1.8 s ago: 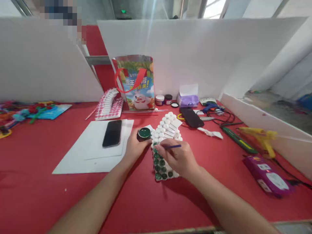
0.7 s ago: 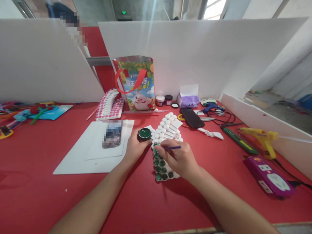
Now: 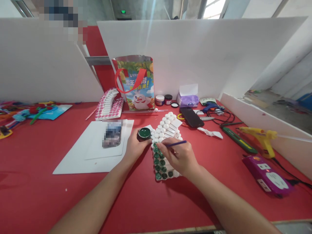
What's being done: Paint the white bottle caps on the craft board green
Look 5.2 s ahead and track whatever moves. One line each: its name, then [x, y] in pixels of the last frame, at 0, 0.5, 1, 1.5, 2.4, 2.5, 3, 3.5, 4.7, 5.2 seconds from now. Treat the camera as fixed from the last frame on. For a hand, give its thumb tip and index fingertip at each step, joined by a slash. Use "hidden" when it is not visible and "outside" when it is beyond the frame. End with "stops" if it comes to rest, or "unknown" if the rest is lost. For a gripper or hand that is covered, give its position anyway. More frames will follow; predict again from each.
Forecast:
thin blue paintbrush: [173, 144] [183, 135] [183, 135] [182, 136] [183, 135] [184, 135] [183, 134] [187, 131] [181, 141] [196, 130]
right hand: [160, 143]/[162, 151] [168, 136]/[169, 147] [168, 135]/[169, 145] [167, 136]/[168, 144] [169, 134]/[171, 146] [168, 134]/[169, 145] [169, 133]/[171, 146] [172, 131]/[175, 145] [164, 137]/[161, 142] [178, 126]/[174, 138]

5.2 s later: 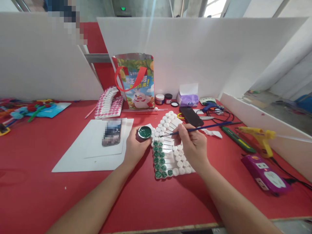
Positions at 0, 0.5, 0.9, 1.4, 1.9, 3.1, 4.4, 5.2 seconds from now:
thin blue paintbrush: [196, 129] [184, 133] [187, 132] [183, 133] [184, 133] [182, 135] [179, 138] [181, 135]
right hand: [179, 124]/[174, 136] [169, 132]/[170, 146] [172, 130]/[172, 142] [168, 131]/[170, 144] [169, 131]/[170, 143] [167, 135]/[168, 146] [164, 138]/[166, 149] [164, 137]/[168, 149]

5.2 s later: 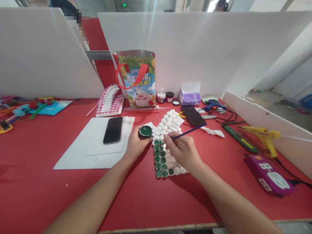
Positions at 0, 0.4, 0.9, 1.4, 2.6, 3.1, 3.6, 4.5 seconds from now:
right hand: [166, 136]/[169, 148] [167, 135]/[170, 147] [172, 131]/[173, 144] [170, 132]/[171, 144] [168, 132]/[170, 144] [168, 132]/[170, 144] [165, 135]/[167, 146] [160, 140]/[162, 148]

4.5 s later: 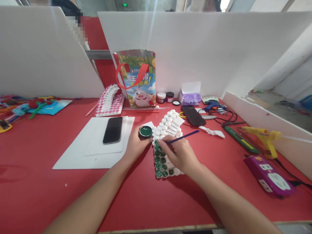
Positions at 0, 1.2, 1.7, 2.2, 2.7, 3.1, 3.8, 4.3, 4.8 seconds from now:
thin blue paintbrush: [179, 138] [179, 138] [178, 145] [183, 140] [186, 132] [190, 130] [189, 131] stops
right hand: [160, 141]/[162, 148] [160, 141]/[162, 148] [158, 143]/[161, 150] [160, 140]/[164, 148] [164, 136]/[168, 145] [168, 131]/[171, 142] [168, 133]/[171, 141] [169, 132]/[172, 142] [167, 133]/[169, 141]

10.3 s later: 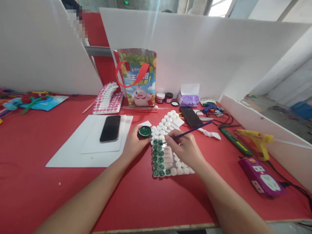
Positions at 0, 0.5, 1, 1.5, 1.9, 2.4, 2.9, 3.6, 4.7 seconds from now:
thin blue paintbrush: [187, 133] [188, 132] [199, 130] [187, 139] [180, 142] [178, 144] [176, 146] [178, 148] [187, 129]
right hand: [168, 136]/[169, 144] [168, 134]/[170, 141] [173, 127]/[176, 132] [167, 133]/[166, 136] [161, 138]/[160, 141] [160, 139]/[158, 140] [159, 141]/[156, 142] [160, 137]/[158, 144] [178, 122]/[175, 127]

